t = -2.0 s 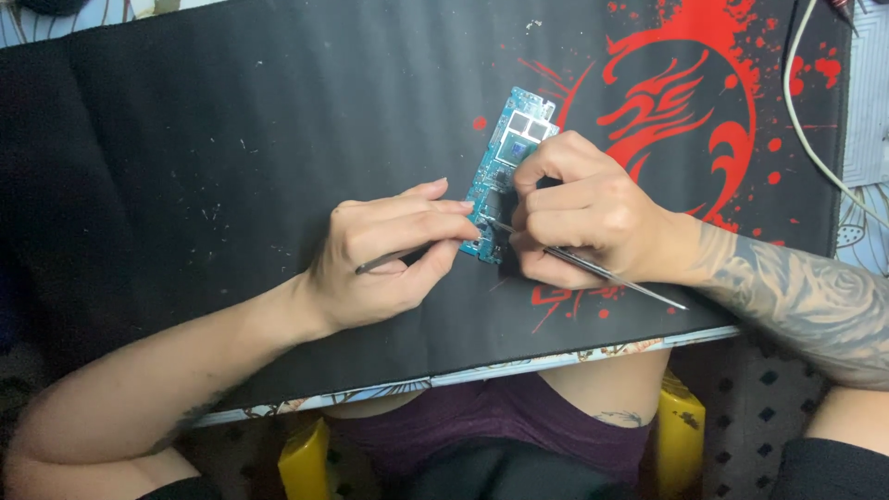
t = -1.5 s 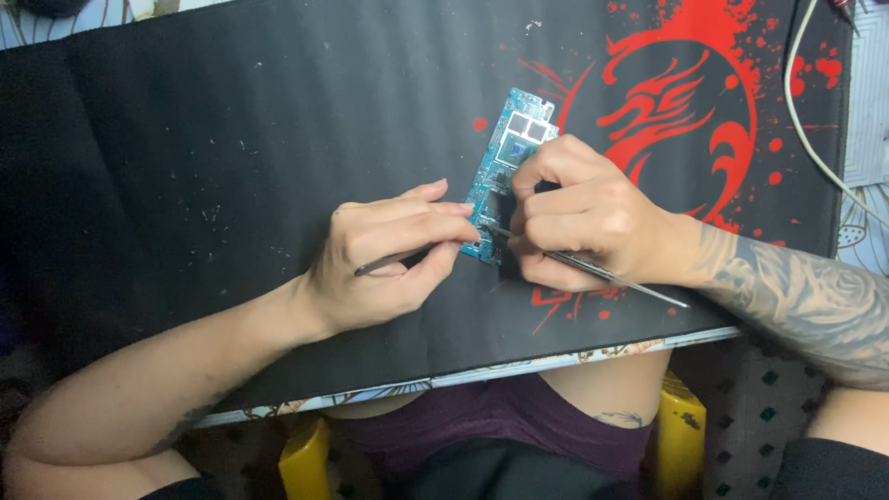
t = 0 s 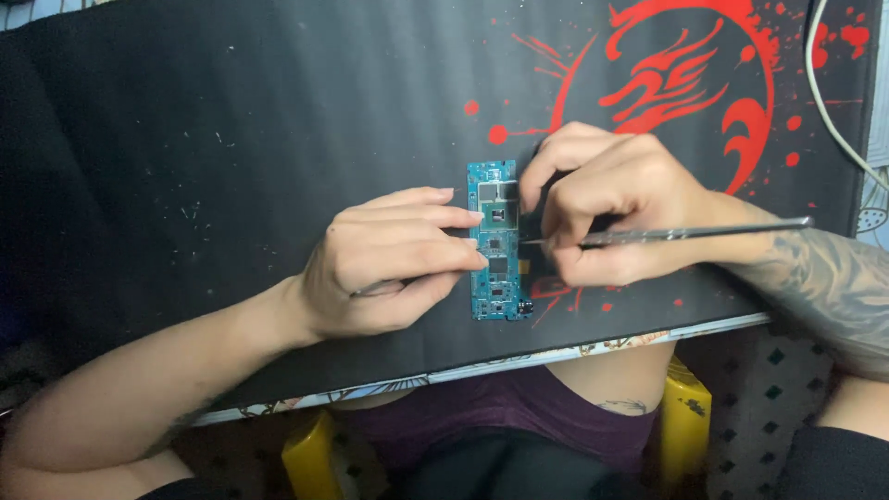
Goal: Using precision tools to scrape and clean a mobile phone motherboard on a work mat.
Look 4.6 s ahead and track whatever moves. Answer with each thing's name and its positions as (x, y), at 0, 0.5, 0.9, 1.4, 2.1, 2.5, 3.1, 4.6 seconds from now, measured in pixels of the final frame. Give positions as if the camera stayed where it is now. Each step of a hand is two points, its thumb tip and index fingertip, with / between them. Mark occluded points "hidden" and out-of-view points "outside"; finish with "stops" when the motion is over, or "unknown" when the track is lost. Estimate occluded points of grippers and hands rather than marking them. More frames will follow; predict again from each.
silver tweezers with perforated handle: (664, 233) (629, 261) (629, 259) (628, 255) (636, 253) (631, 258) (629, 255) (614, 269)
right hand: (536, 248)/(590, 256) (517, 258)/(559, 265) (518, 255)/(562, 264) (522, 260)/(563, 265) (520, 262)/(561, 268) (522, 263)/(561, 270) (517, 251)/(563, 263) (511, 261)/(551, 268)

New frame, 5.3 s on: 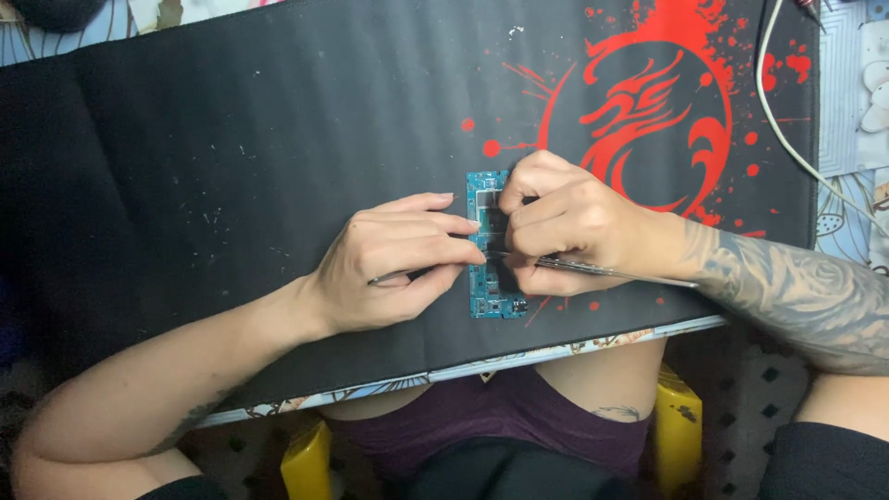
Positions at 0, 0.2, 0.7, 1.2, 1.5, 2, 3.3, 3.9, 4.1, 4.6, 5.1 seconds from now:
blue phone motherboard: (492, 244) (491, 244) (491, 244) (490, 242) (490, 242) (490, 242) (498, 267) (504, 278) (509, 237) (527, 224) (520, 227)
silver tweezers with perforated handle: (590, 268) (592, 269) (594, 267) (594, 267) (595, 274) (590, 273) (568, 247) (573, 281) (605, 249) (686, 169) (670, 207)
thin dark metal tool: (403, 274) (402, 274) (400, 274) (399, 273) (399, 273) (400, 273) (366, 277) (375, 248) (388, 180) (474, 227) (481, 249)
left hand: (463, 254)/(476, 260) (463, 256)/(476, 262) (463, 254)/(475, 259) (463, 253)/(475, 258) (461, 252)/(473, 258) (461, 254)/(473, 260) (443, 252)/(443, 249) (419, 234)/(415, 226) (451, 172)/(430, 170) (525, 222)/(514, 236) (533, 240)/(518, 248)
right hand: (502, 266)/(546, 267) (502, 265)/(551, 264) (503, 270)/(537, 267) (506, 268)/(539, 266) (505, 269)/(547, 266) (500, 268)/(543, 264) (508, 285)/(478, 231) (492, 307)/(528, 248) (520, 209)/(505, 201) (569, 191)/(600, 191) (569, 232)/(600, 232)

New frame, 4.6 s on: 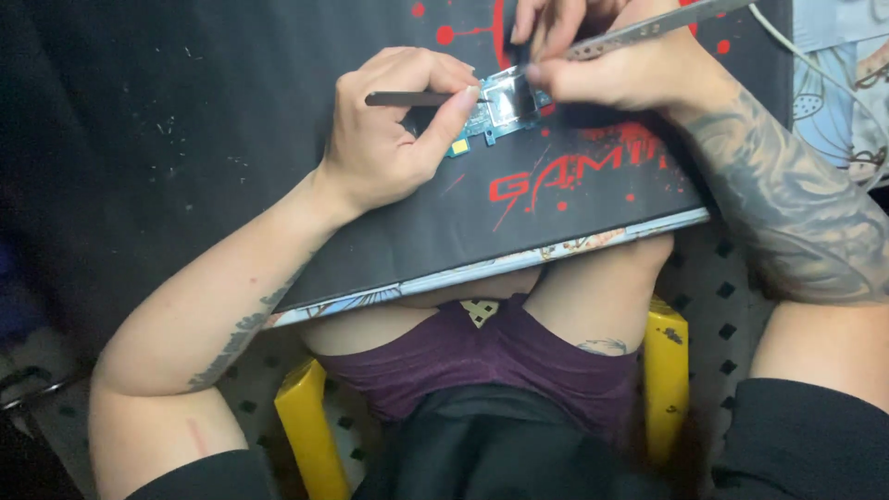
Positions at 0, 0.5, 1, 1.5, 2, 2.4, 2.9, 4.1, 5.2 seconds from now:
blue phone motherboard: (483, 111) (475, 114) (472, 114) (467, 111) (470, 109) (478, 112) (480, 108) (527, 151) (526, 154)
silver tweezers with perforated handle: (642, 31) (625, 73) (603, 90) (603, 89) (623, 65) hidden hidden (609, 219) (595, 233)
thin dark metal tool: (418, 99) (428, 123) (423, 114) (424, 113) (424, 112) (409, 115) (412, 128) (479, 168) (477, 172)
left hand: (470, 89)/(460, 106) (480, 110)/(467, 122) (469, 107)/(460, 119) (471, 107)/(461, 119) (470, 107)/(457, 123) (468, 107)/(463, 112) (476, 117)/(477, 108) (534, 158)/(529, 154) (533, 162)/(525, 157)
right hand: (526, 75)/(555, 68) (526, 117)/(555, 108) (519, 121)/(537, 124) (512, 121)/(542, 121) (517, 97)/(556, 99) (515, 343)/(539, 349) (510, 360)/(544, 360) (559, 167)/(585, 199) (565, 173)/(587, 213)

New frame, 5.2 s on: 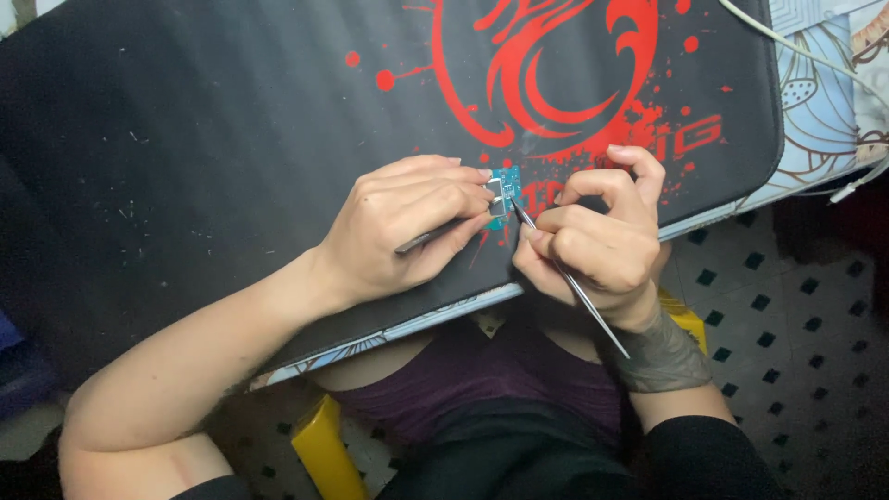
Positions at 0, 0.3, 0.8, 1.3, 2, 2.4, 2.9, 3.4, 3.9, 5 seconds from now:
blue phone motherboard: (489, 199) (489, 198) (483, 216) (448, 231) (432, 221) (439, 218) (438, 220) (436, 220) (433, 222) (431, 228)
silver tweezers with perforated handle: (569, 278) (571, 279) (571, 289) (539, 222) (514, 219) (516, 218) (508, 221) (507, 223) (507, 228) (501, 242)
thin dark metal tool: (433, 233) (433, 233) (438, 239) (377, 249) (355, 186) (362, 187) (362, 190) (361, 189) (342, 178) (352, 186)
left hand: (491, 216)/(482, 212) (490, 214)/(486, 213) (485, 227)/(476, 231) (432, 239)/(432, 235) (410, 170)/(402, 175) (416, 169)/(408, 174) (416, 174)/(412, 178) (414, 172)/(410, 176) (397, 156)/(395, 169) (404, 167)/(402, 179)
right hand: (531, 216)/(560, 257) (532, 217)/(565, 257) (522, 230)/(552, 272) (490, 205)/(496, 183) (473, 190)/(482, 190) (477, 183)/(490, 200) (473, 187)/(486, 203) (472, 192)/(489, 211) (467, 193)/(484, 209) (459, 196)/(460, 212)

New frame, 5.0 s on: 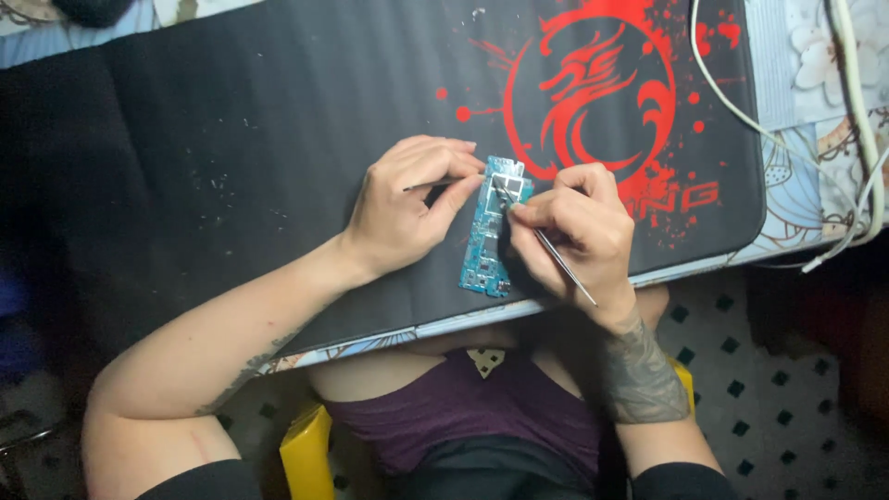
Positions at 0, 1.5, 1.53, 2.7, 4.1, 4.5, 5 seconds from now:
blue phone motherboard: (493, 226) (490, 201) (491, 201) (524, 206) stops
silver tweezers with perforated handle: (547, 247) (563, 233) (566, 229) (608, 252) (587, 284) stops
thin dark metal tool: (436, 183) (433, 184) (435, 185) (449, 231) (453, 248) stops
left hand: (481, 174)/(476, 184) (480, 176)/(488, 168) (481, 178)/(490, 170) (505, 219)/(507, 223) (506, 230)/(519, 235) stops
right hand: (518, 206)/(517, 218) (530, 229)/(522, 212) (534, 230)/(523, 208) (581, 226)/(571, 208) (545, 231)/(564, 260) stops

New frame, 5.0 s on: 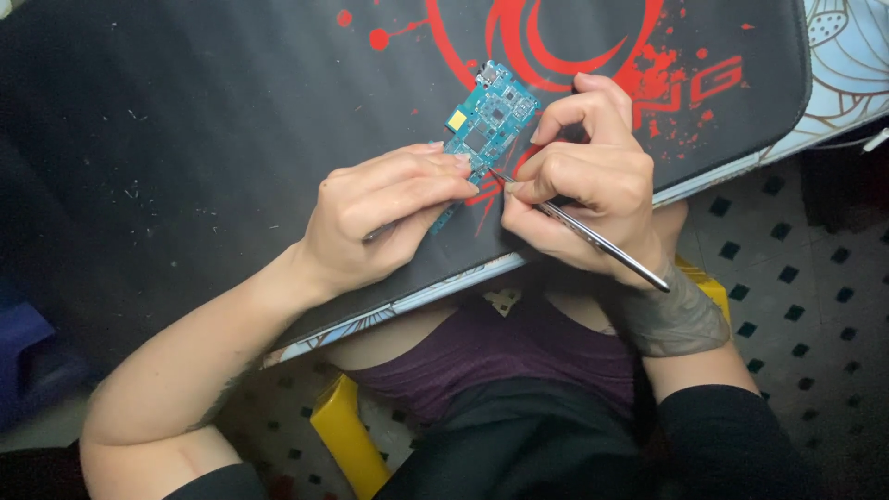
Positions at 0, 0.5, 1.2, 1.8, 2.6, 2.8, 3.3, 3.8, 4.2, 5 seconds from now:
blue phone motherboard: (472, 147) (471, 152) (472, 160) stops
silver tweezers with perforated handle: (578, 229) (588, 183) (598, 220) (600, 223) (614, 217) (606, 220) (606, 216) (610, 214) (609, 218) (576, 266)
right hand: (510, 175)/(535, 206) (529, 139)/(535, 130) (532, 179)/(551, 200) (537, 182)/(552, 205) (543, 182)/(563, 201) (541, 182)/(557, 205) (542, 174)/(562, 200) (545, 174)/(560, 197) (547, 178)/(563, 201) (512, 203)/(543, 239)

